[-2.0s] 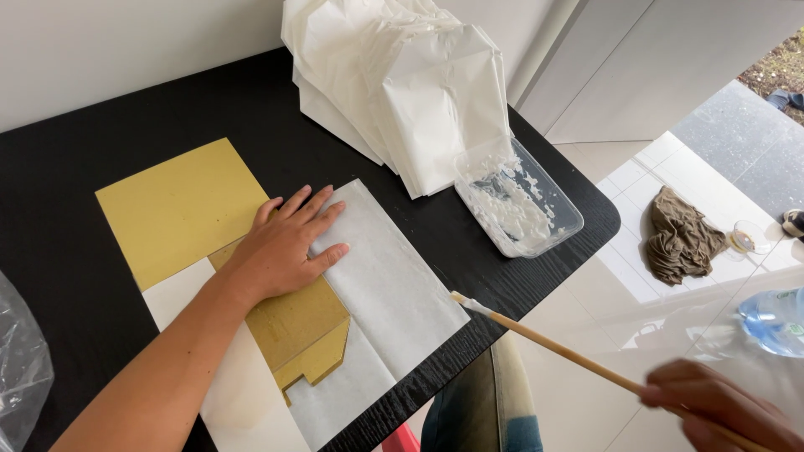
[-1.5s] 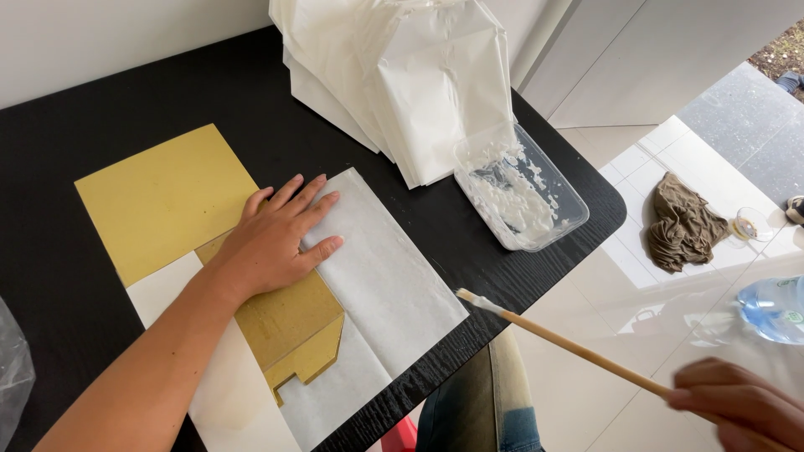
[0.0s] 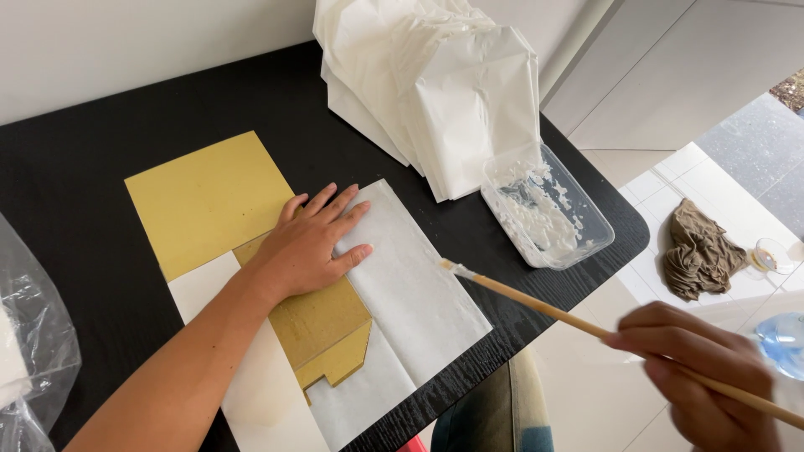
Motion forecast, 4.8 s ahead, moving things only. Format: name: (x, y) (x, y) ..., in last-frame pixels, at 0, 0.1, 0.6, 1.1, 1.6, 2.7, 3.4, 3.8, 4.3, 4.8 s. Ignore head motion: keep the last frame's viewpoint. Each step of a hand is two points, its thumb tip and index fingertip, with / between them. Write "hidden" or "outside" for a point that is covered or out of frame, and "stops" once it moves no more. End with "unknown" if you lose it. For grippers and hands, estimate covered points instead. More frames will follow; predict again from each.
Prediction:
wooden glue brush: (618, 340) (610, 339) (582, 307) (572, 287) (584, 282) (490, 204) (477, 197) (488, 199) (562, 286) (642, 377)
right hand: (654, 355)/(615, 352) (636, 348)/(602, 350) (607, 313)/(576, 313) (591, 297)/(565, 301) (595, 290)/(568, 298) (515, 219)/(492, 220) (503, 211)/(481, 219) (512, 212)/(492, 215) (588, 295)/(561, 303) (674, 390)/(641, 389)

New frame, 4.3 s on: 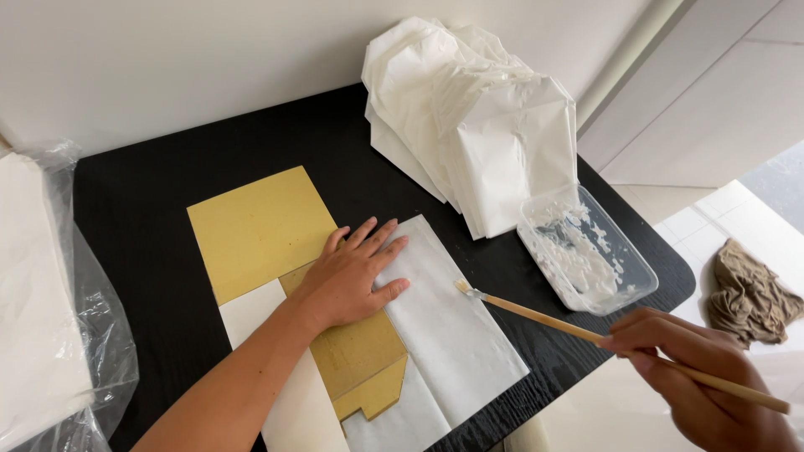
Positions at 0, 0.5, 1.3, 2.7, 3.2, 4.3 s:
wooden glue brush: (621, 347) (707, 446) (696, 352) (623, 339) stops
white paper sheet (bag being folded): (420, 349) (420, 349) (420, 349) (428, 347) (427, 343) (335, 391)
left hand: (405, 281)/(405, 237) (407, 281)/(407, 238) (406, 267)/(397, 224) (363, 235)/(361, 198) (351, 238)/(353, 194) (347, 403)/(264, 334)
right hand: (637, 348)/(608, 355) outside (679, 361)/(672, 337) (578, 379)/(542, 351) (485, 250)/(444, 254) (441, 272)/(395, 263)

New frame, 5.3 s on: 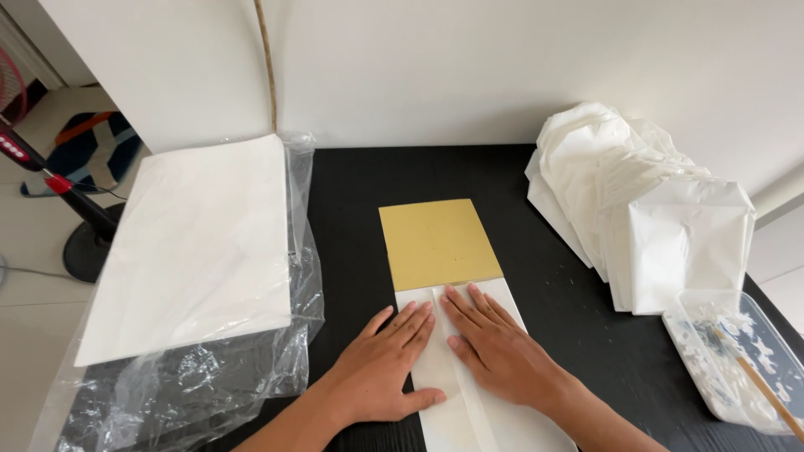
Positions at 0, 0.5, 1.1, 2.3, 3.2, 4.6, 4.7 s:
white paper sheet (bag being folded): (455, 370) (454, 377) (472, 388) (454, 354) (462, 351) (467, 372) (468, 373)
yellow cardboard template: (441, 254) (441, 254) (441, 254) (448, 239) (443, 232) (459, 246) (460, 247)
left hand: (445, 393)/(434, 314) (436, 451)/(431, 313) (452, 392)/(433, 311) (444, 417)/(454, 329) (443, 419)/(453, 349) outside/(438, 341) outside/(438, 341)
right hand: (450, 341)/(442, 295) (462, 426)/(452, 368) outside/(482, 448) (456, 344)/(465, 289) (499, 321)/(489, 280) outside/(522, 356) outside/(523, 356)

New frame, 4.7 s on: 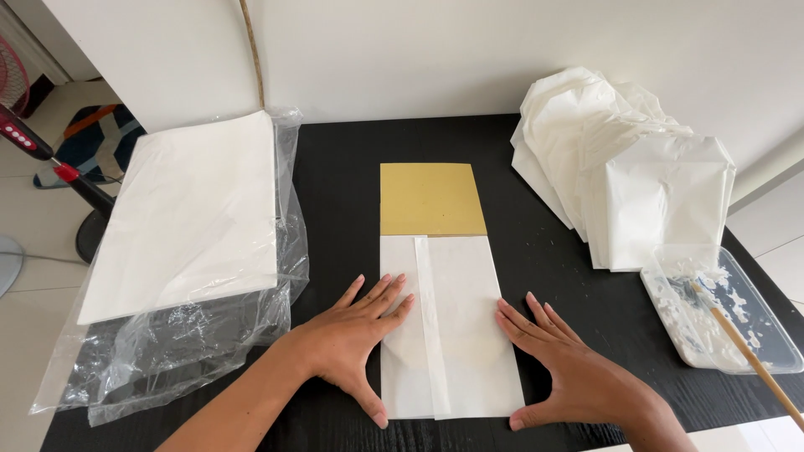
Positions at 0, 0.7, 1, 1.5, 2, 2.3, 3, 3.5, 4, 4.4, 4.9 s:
white paper sheet (bag being folded): (442, 324) (443, 323) (438, 320) (430, 310) (426, 297) (425, 295) (422, 300) (428, 291) (428, 290) (429, 292) (432, 282)
yellow cardboard template: (432, 205) (428, 206) (428, 206) (419, 204) (421, 196) (422, 193) (427, 187) stops
left hand: (383, 431)/(415, 297) (412, 368)/(437, 319) (394, 347)/(422, 301) (418, 350)/(430, 305) (417, 307)/(422, 287) (428, 305)/(425, 274) (426, 293)/(422, 285) (422, 288)/(418, 283) (425, 268)/(414, 275) (424, 258)/(408, 278) (436, 269)/(404, 280)
right hand: (506, 427)/(498, 310) (508, 404)/(480, 342) (505, 388)/(472, 338) (470, 337)/(458, 310) (457, 326)/(446, 295) (452, 308)/(442, 278) (430, 288)/(432, 285) (448, 299)/(464, 320) (449, 276)/(455, 302) (448, 277)/(459, 304) (448, 294)/(453, 300)

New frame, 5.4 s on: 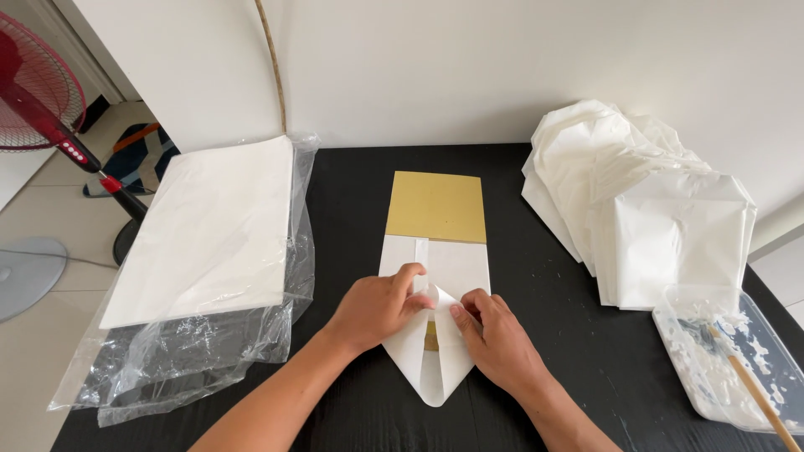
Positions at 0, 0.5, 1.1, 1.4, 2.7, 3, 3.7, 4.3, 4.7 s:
left hand: (431, 305)/(418, 276) (430, 302)/(418, 263) (430, 299)/(436, 266) (434, 304)/(443, 274) (442, 296)/(424, 269) (425, 326)/(406, 279) (443, 391)/(430, 318) (445, 391)/(440, 303) (431, 317)/(425, 276)
right hand: (456, 309)/(461, 319) (455, 305)/(461, 299) (448, 316)/(445, 290) (449, 319)/(442, 302) (464, 304)/(474, 322) (466, 305)/(475, 309) (459, 318)/(455, 286) stops

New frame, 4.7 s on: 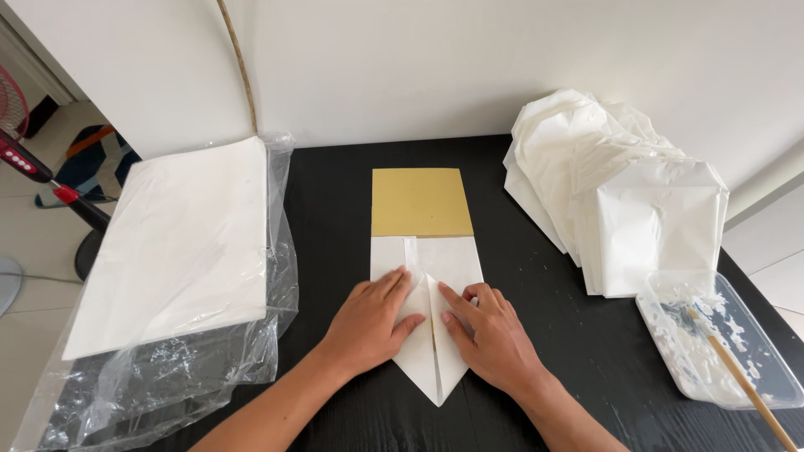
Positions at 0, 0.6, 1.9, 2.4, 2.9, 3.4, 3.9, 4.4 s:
white paper sheet (bag being folded): (428, 311) (426, 304) (423, 310) (427, 313) (434, 326) (434, 326) (439, 319) (432, 333)
left hand: (422, 318)/(413, 276) (422, 314)/(422, 277) (421, 338)/(420, 297) (442, 383)/(418, 297) (446, 407)/(419, 317) (400, 329)/(384, 277) (415, 329)/(410, 288) (407, 327)/(412, 300)
right hand: (446, 318)/(440, 285) (428, 315)/(443, 274) (430, 319)/(422, 281) (438, 348)/(440, 300) (446, 438)/(466, 356) outside (491, 353)/(500, 333) (459, 330)/(460, 318)

